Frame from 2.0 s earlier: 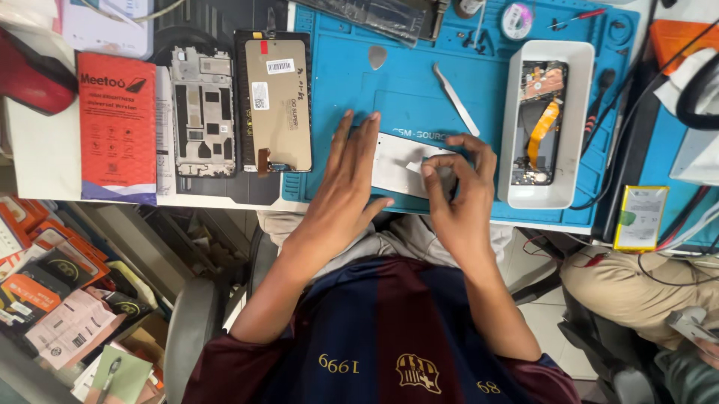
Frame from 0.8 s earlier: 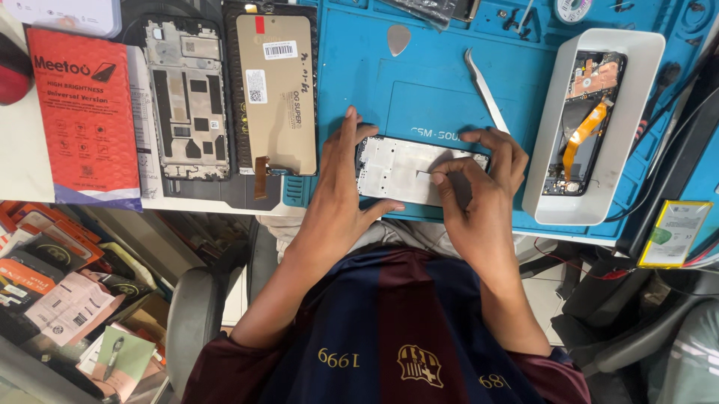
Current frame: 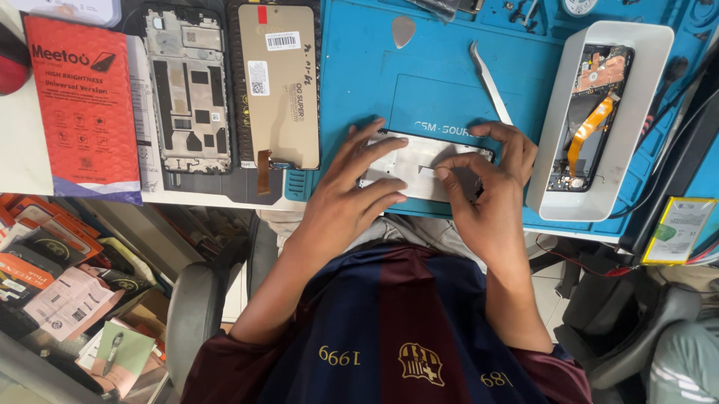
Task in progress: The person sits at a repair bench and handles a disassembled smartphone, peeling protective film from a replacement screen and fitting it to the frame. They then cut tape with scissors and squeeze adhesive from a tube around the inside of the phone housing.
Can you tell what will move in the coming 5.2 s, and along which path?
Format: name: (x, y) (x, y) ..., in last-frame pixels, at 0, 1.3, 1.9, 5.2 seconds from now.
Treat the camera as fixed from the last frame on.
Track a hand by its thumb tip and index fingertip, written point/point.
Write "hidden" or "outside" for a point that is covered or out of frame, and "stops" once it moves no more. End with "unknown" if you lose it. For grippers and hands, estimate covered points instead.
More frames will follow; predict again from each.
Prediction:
left hand: (404, 204)/(403, 186) (405, 202)/(419, 177) (403, 201)/(422, 171) outside
right hand: (436, 174)/(443, 169) (435, 177)/(441, 168) (422, 200)/(432, 171) outside

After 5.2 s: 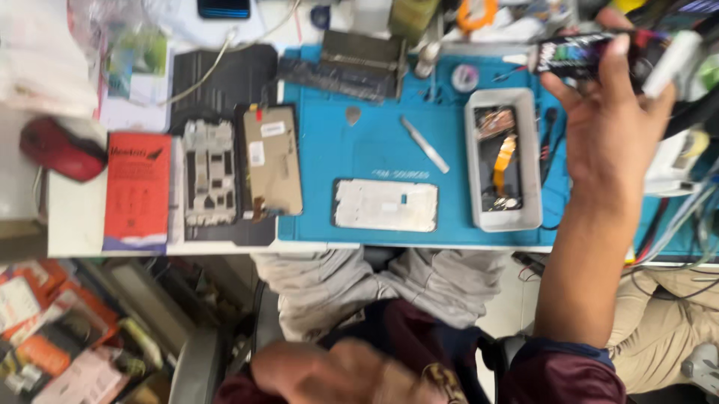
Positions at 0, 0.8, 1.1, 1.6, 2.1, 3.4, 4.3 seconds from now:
phone housing frame with silver inner plate: (385, 205) (385, 205) (385, 205) (385, 205) (385, 205) (377, 224) (414, 257)
black adhesive tube: (607, 58) (459, 194) (453, 188) (444, 190) (514, 194) (513, 243) (496, 268)
small white tube cap: (516, 58) (406, 193) (398, 187) (388, 187) (348, 156) stops
left hand: outside (412, 194)/(407, 182) (401, 179)/(398, 178) (391, 186)/(387, 178) (353, 138)/(345, 168) (352, 204)/(367, 134) (373, 241)/(425, 193)
right hand: (614, 47)/(608, 26) (473, 177)/(454, 170) (450, 182)/(442, 168) (432, 187)/(424, 169) (499, 185)/(490, 167) (489, 238)/(494, 203) (469, 248)/(488, 233)

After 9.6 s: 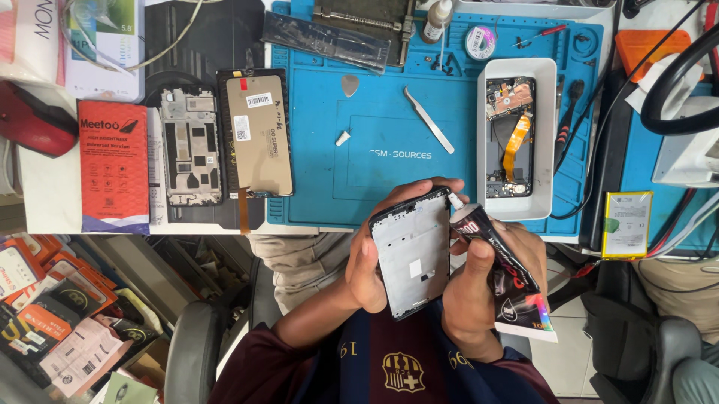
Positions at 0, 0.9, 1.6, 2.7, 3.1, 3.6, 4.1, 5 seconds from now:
phone housing frame with silver inner plate: (411, 254) (411, 255) (412, 254) (411, 239) stops
black adhesive tube: (503, 265) (503, 268) (510, 270) (447, 276) (450, 277) (450, 278) (452, 279) (457, 277)
right hand: (477, 248)/(493, 222) (477, 248)/(496, 225) (485, 252)/(501, 230) (408, 258)/(433, 239) (411, 259)/(436, 241) (413, 261)/(436, 243) (416, 259)/(438, 243) (421, 256)/(444, 240)

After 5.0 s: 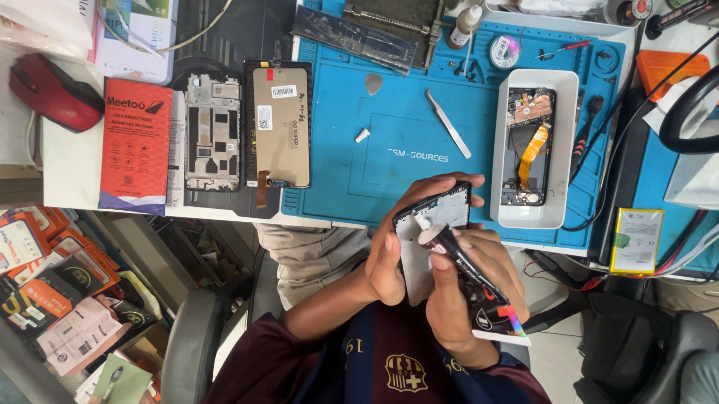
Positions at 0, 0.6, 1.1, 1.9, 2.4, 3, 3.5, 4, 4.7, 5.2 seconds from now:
phone housing frame with silver inner plate: (431, 240) (432, 239) (431, 240) (430, 239) (432, 239) (428, 239) (413, 187) (406, 179) (449, 178) (438, 152)
black adhesive tube: (472, 277) (474, 276) (471, 277) (473, 275) (476, 274) (493, 293) (524, 203) (531, 140) (697, 188) (704, 337)
left hand: (390, 233)/(449, 187) (391, 233)/(450, 186) (390, 232)/(449, 185) (390, 232)/(448, 185) (390, 232)/(449, 185) (381, 227)/(440, 176) (342, 197)/(360, 116) (305, 175)/(372, 138) (348, 164)/(414, 150) (347, 155)/(412, 122)
right hand: (436, 255)/(461, 240) (437, 255)/(461, 241) (436, 253)/(459, 240) (440, 252)/(463, 240) (440, 252)/(465, 242) (460, 270)/(491, 259) (507, 189)/(506, 172) (507, 126)/(503, 111) (672, 231)/(704, 186) (686, 340)/outside

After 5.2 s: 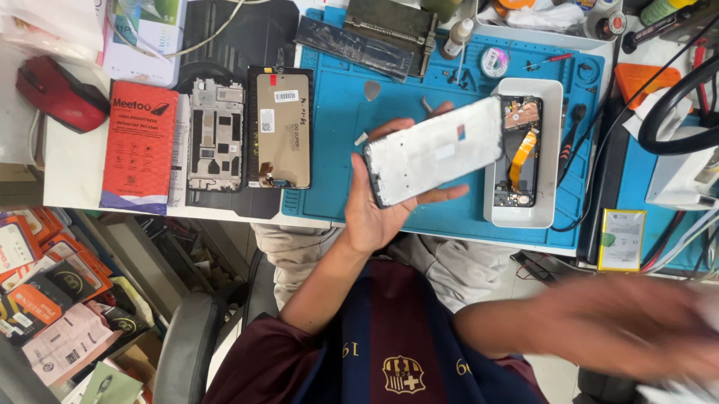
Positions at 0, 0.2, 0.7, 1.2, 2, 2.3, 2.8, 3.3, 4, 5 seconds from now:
phone housing frame with silver inner plate: (435, 150) (444, 165) (447, 171) stops
black adhesive tube: (685, 320) (466, 239) (440, 244) (439, 240) (440, 242) (439, 245) (442, 244) (440, 242) (443, 239) (447, 238)
left hand: (349, 153)/(410, 122) (356, 163)/(420, 141) (355, 181)/(424, 161) (355, 181)/(431, 151) (356, 185)/(430, 155) stops
right hand: (669, 323)/(706, 293) (440, 239)/(469, 222) (400, 225)/(429, 211) (398, 220)/(427, 207) (398, 221)/(427, 207) (398, 224)/(427, 210) (400, 221)/(428, 210) (400, 219)/(428, 207) (403, 215)/(428, 205) (409, 212)/(432, 205)

